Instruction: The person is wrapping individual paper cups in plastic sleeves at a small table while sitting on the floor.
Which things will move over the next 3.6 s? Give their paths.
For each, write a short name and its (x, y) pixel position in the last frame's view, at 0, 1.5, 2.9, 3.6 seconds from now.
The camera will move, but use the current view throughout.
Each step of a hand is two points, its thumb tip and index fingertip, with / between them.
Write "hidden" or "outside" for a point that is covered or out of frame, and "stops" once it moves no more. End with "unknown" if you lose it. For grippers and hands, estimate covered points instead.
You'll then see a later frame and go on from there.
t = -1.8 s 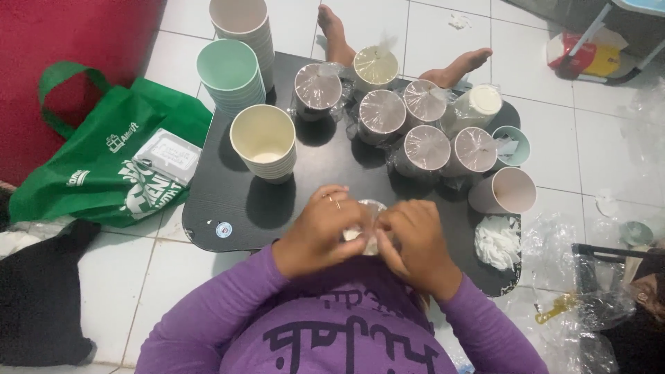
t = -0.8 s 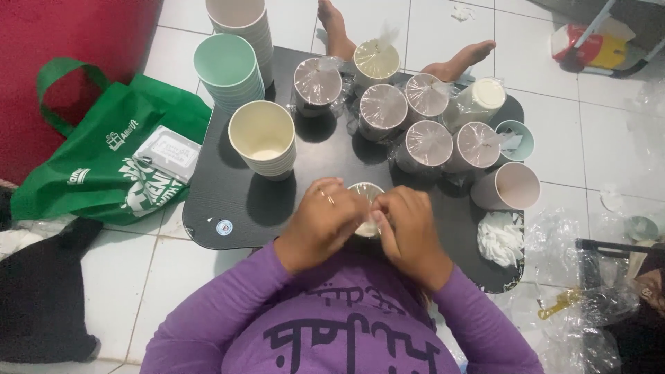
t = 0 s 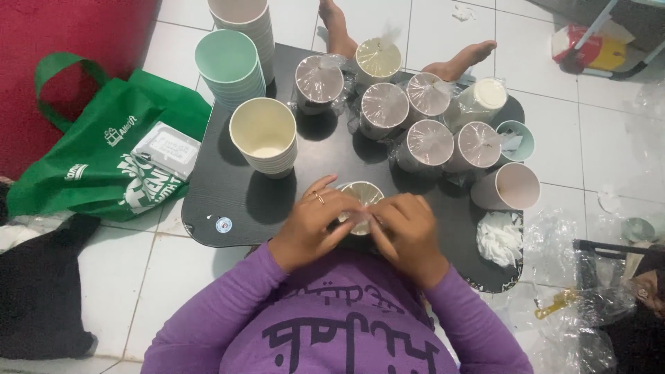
cream paper cup in plastic sleeve: (361, 208) (363, 219) (341, 199) (357, 210)
left hand: (357, 220)/(359, 213) (367, 233)/(369, 231) (301, 171)/(335, 155) (341, 196)/(361, 171)
right hand: (369, 212)/(368, 212) (370, 228)/(374, 229) (340, 259)/(347, 237) (348, 234)/(363, 200)

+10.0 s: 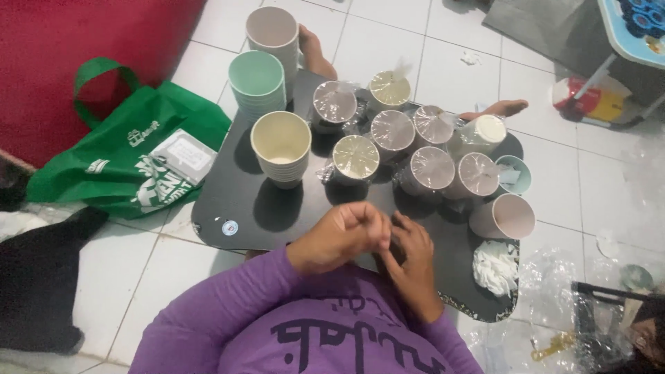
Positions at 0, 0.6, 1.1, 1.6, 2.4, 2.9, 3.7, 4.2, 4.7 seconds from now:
pink paper cup in plastic sleeve: (429, 171) (429, 171) (428, 174) (392, 249) (376, 241) (385, 227) (384, 237) stops
left hand: (376, 228)/(375, 228) (372, 239)/(370, 234) (373, 237)/(373, 231) (399, 280)/(401, 218) (383, 260)/(386, 251) (382, 245)/(383, 237) (381, 246)/(388, 241) (384, 240)/(387, 238) (385, 243)/(386, 243)
right hand: (381, 248)/(387, 228) (429, 200)/(439, 181) (429, 178)/(424, 165) (405, 254)/(401, 244) (405, 261)/(411, 249) (400, 252)/(408, 227) (395, 250)/(396, 239) (393, 238)/(392, 237) (394, 245)/(392, 243)

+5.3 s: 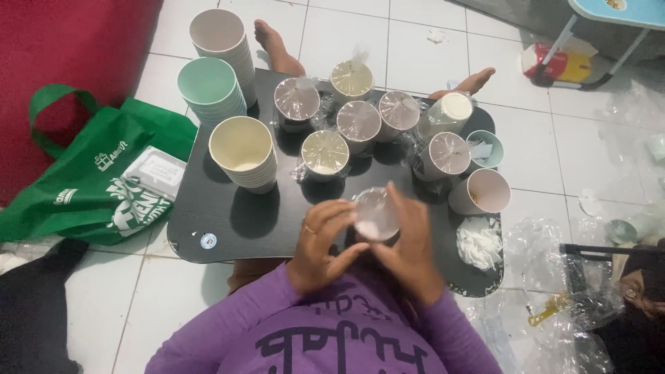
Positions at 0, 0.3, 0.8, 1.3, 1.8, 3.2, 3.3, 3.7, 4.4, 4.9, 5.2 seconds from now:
pink paper cup in plastic sleeve: (375, 216) (388, 174) (400, 162) stops
pink paper cup in plastic sleeve: (398, 113) (398, 113) (398, 113) (419, 75) (363, 250) (349, 214) (344, 225) (342, 226) (340, 250) (346, 228) (350, 233)
left hand: (366, 243)/(358, 215) (348, 238)/(351, 225) (344, 233)/(348, 225) (342, 230)/(347, 225) (333, 272)/(380, 204) (361, 232)/(353, 214) (359, 231)/(354, 221) (355, 236)/(355, 228) (349, 249)/(347, 243) (358, 250)/(358, 240) (355, 258)/(355, 244)
right hand: (360, 241)/(390, 183) (372, 196)/(400, 147) (412, 144)/(441, 100) (441, 87)/(435, 74) (382, 232)/(365, 237) (366, 219)/(364, 215) (363, 227)/(361, 224) (361, 232)/(357, 229) (361, 260)/(350, 248) (366, 243)/(366, 243) (372, 258)/(370, 250)

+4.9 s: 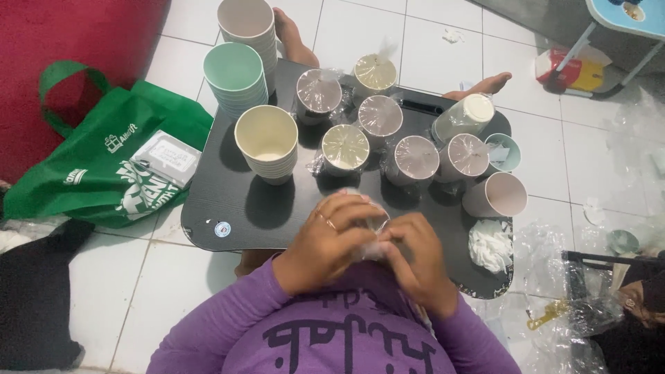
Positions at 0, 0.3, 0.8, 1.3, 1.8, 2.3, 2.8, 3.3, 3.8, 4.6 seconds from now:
pink paper cup in plastic sleeve: (364, 225) (367, 231) (364, 258) (355, 229) (369, 239) (458, 71) (420, 103) (417, 118) stops
left hand: (376, 248)/(376, 239) (372, 256)/(373, 242) (366, 262)/(371, 252) (371, 258)/(378, 249) (365, 254)/(361, 240) (327, 225)/(329, 218) (329, 223)/(332, 218) (329, 225)/(332, 221) (332, 226)/(336, 222) (338, 233)/(338, 225)
right hand: (382, 241)/(382, 241) (386, 256)/(385, 249) (383, 260)/(381, 255) (384, 262)/(380, 256) (388, 245)/(383, 232) (483, 53)/(486, 41) (437, 82)/(437, 73) (420, 95)/(430, 72) (393, 212)/(396, 187) (350, 245)/(347, 235)

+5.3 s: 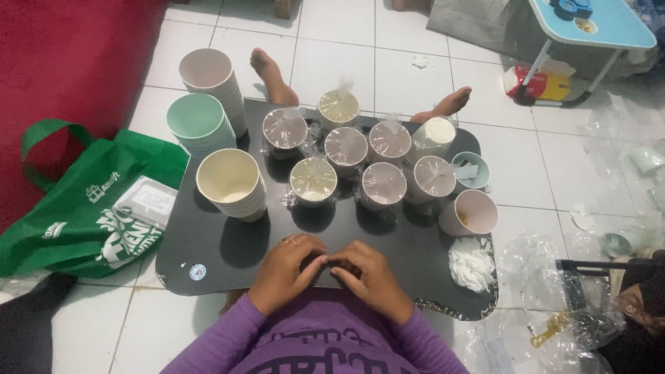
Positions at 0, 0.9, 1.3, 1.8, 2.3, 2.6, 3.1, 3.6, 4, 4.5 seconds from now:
right hand: (337, 271)/(331, 261) (352, 260)/(336, 250) (354, 261)/(338, 248) (342, 262)/(335, 252) (340, 259)/(331, 252) (339, 258)/(331, 252) (339, 259)/(331, 253) (340, 258)/(332, 252) (401, 256)/(391, 254) (443, 181)/(445, 159)

